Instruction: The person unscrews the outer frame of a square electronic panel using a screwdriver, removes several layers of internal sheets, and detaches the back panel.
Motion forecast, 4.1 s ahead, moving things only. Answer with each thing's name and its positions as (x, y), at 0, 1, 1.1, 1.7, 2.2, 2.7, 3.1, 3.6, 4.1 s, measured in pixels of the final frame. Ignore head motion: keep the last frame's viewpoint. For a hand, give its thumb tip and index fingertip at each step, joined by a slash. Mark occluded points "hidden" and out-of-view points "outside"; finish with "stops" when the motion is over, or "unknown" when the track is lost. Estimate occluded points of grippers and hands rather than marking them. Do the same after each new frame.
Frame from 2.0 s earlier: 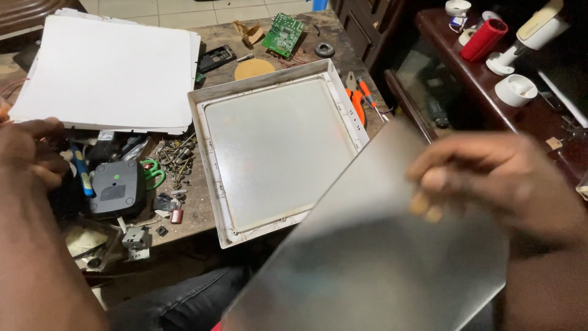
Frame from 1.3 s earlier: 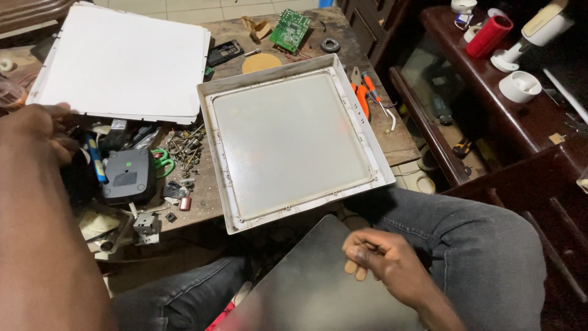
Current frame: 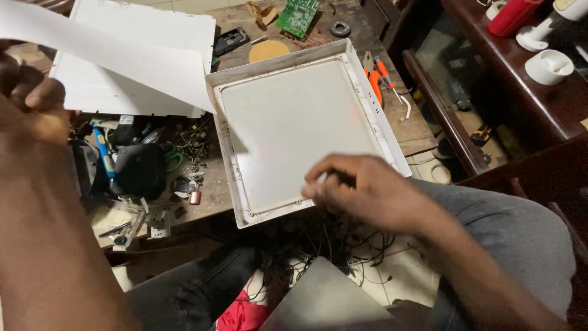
thin white reflector sheet: (115, 53) (280, 82) (310, 88) (295, 112) (290, 135) (287, 135) (279, 134) stops
white square panel frame: (301, 131) (301, 131) (301, 131) (301, 131) (301, 131) (275, 135) (277, 130) (277, 133) (279, 135)
left hand: outside/(4, 60) (183, 114)/(179, 126) (196, 132)/(210, 139) (190, 115)/(181, 120) (212, 139)/(202, 151) (197, 120)/(192, 126) (191, 106)/(197, 129) (211, 116)/(194, 127) (208, 110)/(187, 123)
right hand: (306, 187)/(307, 191) (372, 55)/(367, 49) (391, 79)/(394, 73) (353, 101)/(365, 81) (363, 134)/(381, 138) (366, 136)/(380, 154) (359, 139)/(369, 154) (348, 119)/(367, 109) (347, 120)/(373, 101)

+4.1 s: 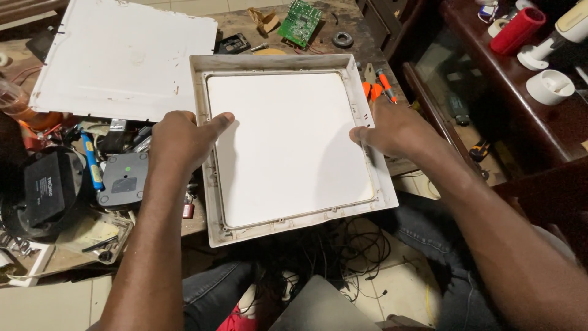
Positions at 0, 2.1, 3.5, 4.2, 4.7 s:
frosted translucent square plate: (320, 309) (268, 318) (309, 118) (296, 122) (287, 131)
left hand: (214, 116)/(191, 128) (211, 127)/(198, 140) (235, 97)/(231, 132) (213, 116)/(186, 135) (198, 147)/(201, 156)
right hand: (355, 131)/(382, 112) (264, 300)/(294, 293) (331, 27)/(363, 50) (339, 41)/(342, 50) (315, 55)/(323, 61)

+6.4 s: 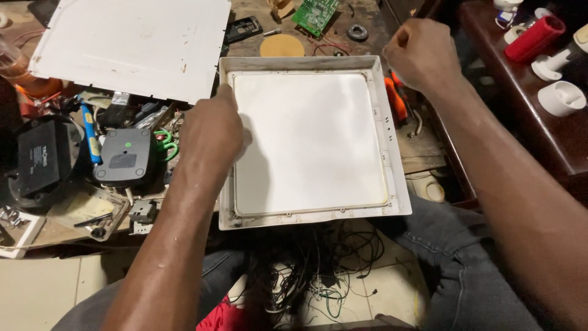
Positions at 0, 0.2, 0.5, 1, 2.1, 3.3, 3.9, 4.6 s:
white notched back panel: (136, 42) (136, 42) (136, 42) (136, 42) (151, 29) (170, 29) (178, 26) outside
left hand: (230, 133)/(226, 106) (281, 138)/(261, 109) (299, 149)/(269, 114) (274, 129)/(243, 107) (88, 67)/(78, 70) (112, 71)/(116, 66) (150, 75)/(153, 76) outside
right hand: (391, 52)/(393, 61) (370, 93)/(394, 106) (369, 108)/(390, 108) (364, 96)/(373, 94) (362, 100)/(381, 74) (361, 99)/(379, 69) (361, 99)/(378, 70) (361, 100)/(378, 79)

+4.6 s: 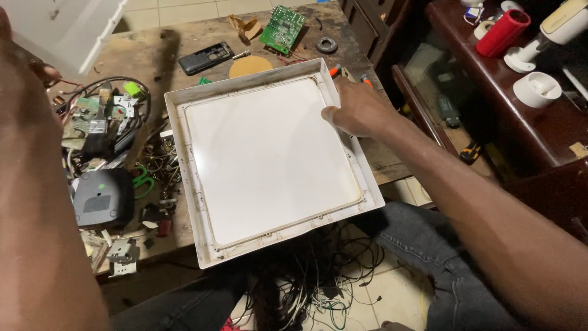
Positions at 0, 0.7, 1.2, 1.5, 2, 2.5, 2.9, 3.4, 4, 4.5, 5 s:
white notched back panel: (64, 28) (287, 119) (285, 143) (282, 148) (275, 155) (274, 157) (270, 159) (272, 156) stops
left hand: outside/(35, 39) (188, 148)/(172, 166) (187, 146)/(161, 136) (200, 157)/(190, 164) (199, 158)/(187, 155) (200, 159)/(188, 155) (207, 160)/(173, 137) (240, 175)/(189, 149) (241, 176)/(189, 143) (241, 179)/(191, 146) (243, 182)/(193, 148)
right hand: (324, 111)/(341, 88) (353, 72)/(353, 82) (329, 87)/(326, 90) (327, 101)/(338, 92) (312, 130)/(329, 110) (315, 178)/(322, 124) (333, 143)/(339, 119) (342, 155)/(345, 130) (347, 165)/(348, 130) (349, 172)/(350, 138) (319, 158)/(323, 114)

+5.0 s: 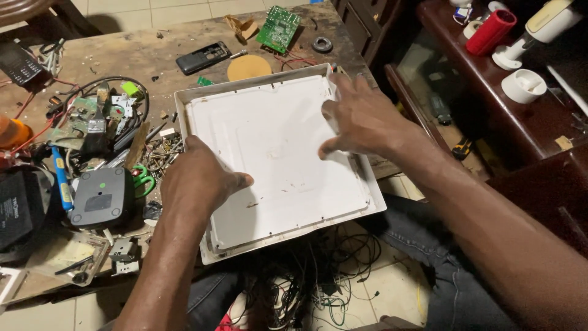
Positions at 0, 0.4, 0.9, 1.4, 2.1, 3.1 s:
white notched back panel: (276, 158) (278, 164) (278, 166) (286, 167) (221, 89) (277, 148)
left hand: (244, 183)/(192, 150) (242, 182)/(196, 153) (243, 184)/(194, 153) (227, 161)/(193, 152) (120, 81)/(135, 82) (203, 165)/(195, 173)
right hand: (318, 158)/(322, 114) (278, 132)/(286, 97) (278, 136)/(290, 97) (302, 119)/(298, 88) (319, 54)/(328, 82) (305, 85)/(312, 65)

